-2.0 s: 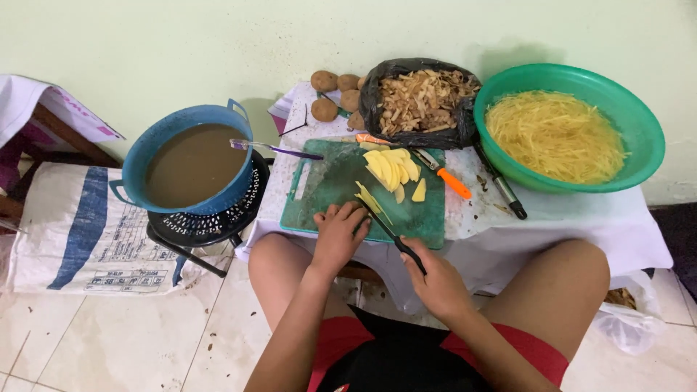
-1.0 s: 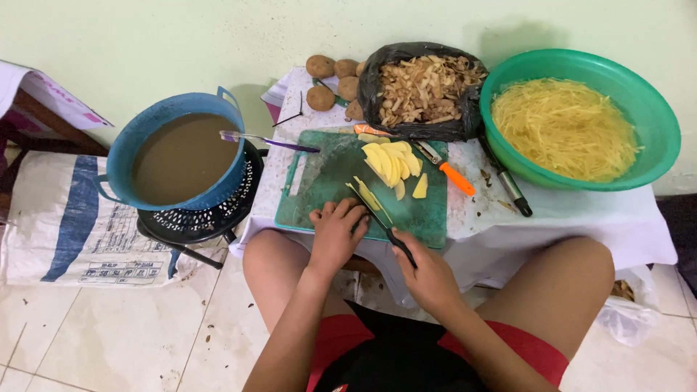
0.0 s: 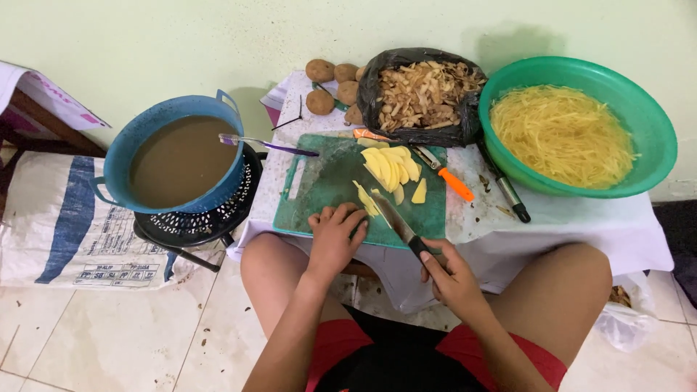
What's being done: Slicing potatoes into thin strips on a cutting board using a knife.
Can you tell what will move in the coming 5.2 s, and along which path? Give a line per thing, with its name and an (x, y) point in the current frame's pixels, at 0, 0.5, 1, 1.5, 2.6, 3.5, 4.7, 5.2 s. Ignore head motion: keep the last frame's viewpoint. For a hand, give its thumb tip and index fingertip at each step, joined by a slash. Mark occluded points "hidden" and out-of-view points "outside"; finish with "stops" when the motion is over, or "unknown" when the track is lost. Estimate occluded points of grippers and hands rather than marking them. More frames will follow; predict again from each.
black-handled kitchen knife: (406, 233) (396, 239) (456, 198) (577, 156) (500, 176) (431, 230) (480, 195) (449, 216)
bunch of thin potato strips: (365, 198) (362, 202) (421, 147) hidden hidden hidden hidden hidden
left hand: (367, 219)/(368, 212) (366, 221)/(367, 213) (363, 218)/(358, 211) (366, 220)/(360, 206) (367, 216)/(366, 210) (364, 216)/(361, 197) (366, 206)/(363, 200) (396, 168)/(380, 169)
right hand: (429, 255)/(420, 243) (419, 252)/(410, 245) (490, 223)/(479, 211) (591, 168)/(592, 164) (524, 205)/(519, 184) (463, 242)/(451, 233) (496, 217)/(493, 195) (465, 240)/(462, 224)

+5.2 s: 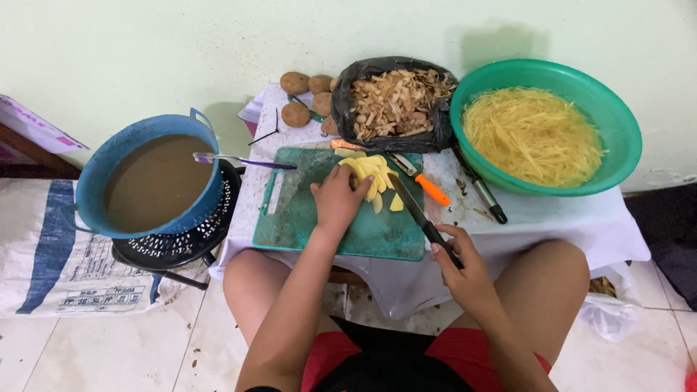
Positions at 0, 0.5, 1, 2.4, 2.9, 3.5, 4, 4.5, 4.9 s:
black-handled kitchen knife: (424, 222) (406, 238) (374, 247) (385, 263) (373, 250) (383, 263) (372, 247) (364, 240) (381, 260)
potato slice, long wedge: hidden (344, 200) (341, 228) (343, 222) stops
left hand: (371, 178)/(355, 179) (339, 204)/(335, 208) (335, 238)/(331, 230) (346, 233)/(344, 221) stops
right hand: (439, 246)/(436, 229) (423, 270)/(420, 246) (387, 278)/(384, 248) (400, 298)/(399, 272) (386, 279)/(385, 256) (401, 300)/(399, 275) (386, 276)/(384, 254) (379, 257)/(372, 244) (398, 295)/(396, 270)

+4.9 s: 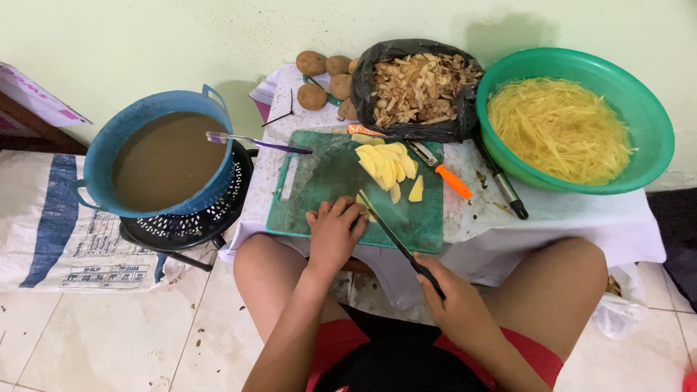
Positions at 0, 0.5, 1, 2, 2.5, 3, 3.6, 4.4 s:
black-handled kitchen knife: (404, 249) (394, 234) (383, 228) (392, 237) (385, 231) (405, 248) (392, 238) (401, 243)
right hand: (421, 285)/(419, 260) (407, 262)/(405, 241) (396, 246)/(392, 230) (405, 265)/(402, 243) (402, 253)/(394, 235) (418, 278)/(417, 256) (407, 268)/(404, 244) (415, 274)/(413, 251)

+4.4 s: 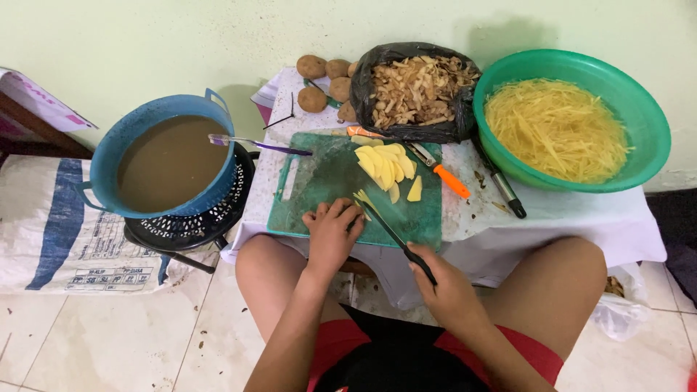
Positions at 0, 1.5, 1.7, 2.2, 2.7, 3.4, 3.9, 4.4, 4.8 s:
black-handled kitchen knife: (400, 242) (394, 242) (394, 242) (383, 232) (400, 246) (392, 241) (397, 249) (421, 238) (418, 240)
right hand: (414, 273)/(412, 249) (409, 273)/(408, 250) (407, 273)/(406, 251) (397, 251)/(391, 233) (415, 277)/(412, 254) (404, 271)/(403, 248) (416, 272)/(407, 254) (437, 251)/(432, 241) (434, 251)/(429, 242)

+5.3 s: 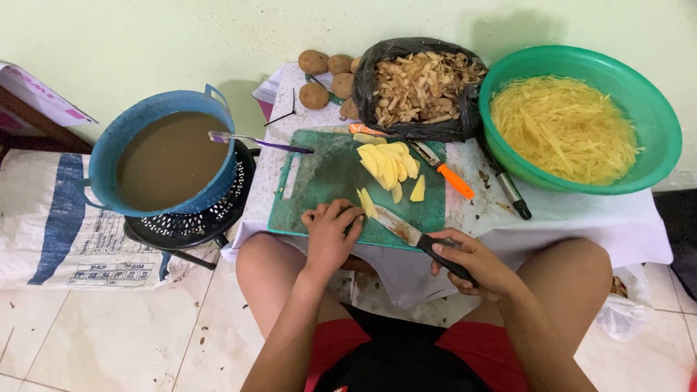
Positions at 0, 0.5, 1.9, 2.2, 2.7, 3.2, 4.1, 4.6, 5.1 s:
black-handled kitchen knife: (418, 238) (417, 238) (414, 238) (411, 238) (440, 225) (562, 148) (517, 161) (435, 200) (440, 214)
potato slice, long wedge: (367, 203) (367, 204) (369, 203) (367, 203) (392, 185) (516, 124) hidden hidden hidden
left hand: (363, 214)/(366, 210) (362, 212)/(365, 209) (361, 210)/(360, 204) (361, 211)/(361, 204) (360, 213)/(358, 206) (359, 219)/(356, 208) (359, 204)/(356, 197) (372, 175)/(364, 155) (368, 176)/(366, 157)
right hand: (437, 246)/(427, 240) (436, 245)/(427, 240) (434, 246)/(427, 240) (429, 243)/(422, 238) (463, 235)/(453, 225) (584, 150)/(571, 150) (524, 184)/(522, 161) (443, 221)/(443, 200) (446, 234)/(446, 215)

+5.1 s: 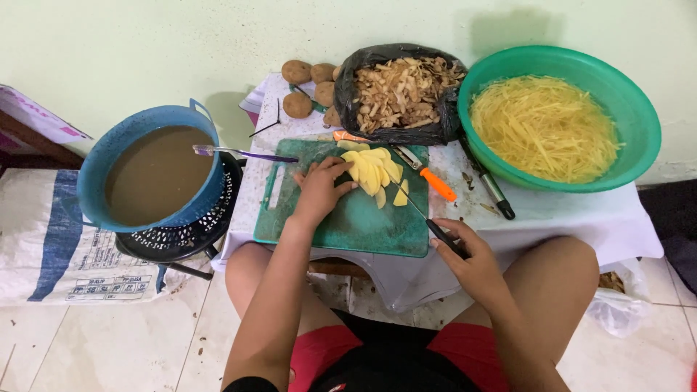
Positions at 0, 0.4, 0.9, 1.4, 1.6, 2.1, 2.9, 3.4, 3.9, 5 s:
black-handled kitchen knife: (427, 220) (424, 226) (426, 230) (416, 230) (405, 236) (386, 238) (385, 244) (390, 251) (387, 245) (387, 245)
left hand: (356, 184)/(353, 165) (357, 185)/(354, 166) (344, 175)/(352, 157) (336, 197)/(339, 185) (337, 198)/(339, 180) (348, 219)/(343, 207) (350, 222)/(351, 212) stops
right hand: (433, 240)/(433, 221) (433, 247)/(431, 228) (435, 251)/(432, 233) (424, 250)/(422, 234) (413, 256)/(410, 239) (399, 265)/(392, 239) (396, 271)/(392, 247) (403, 283)/(400, 258) (403, 276)/(396, 249) (400, 272)/(396, 249)

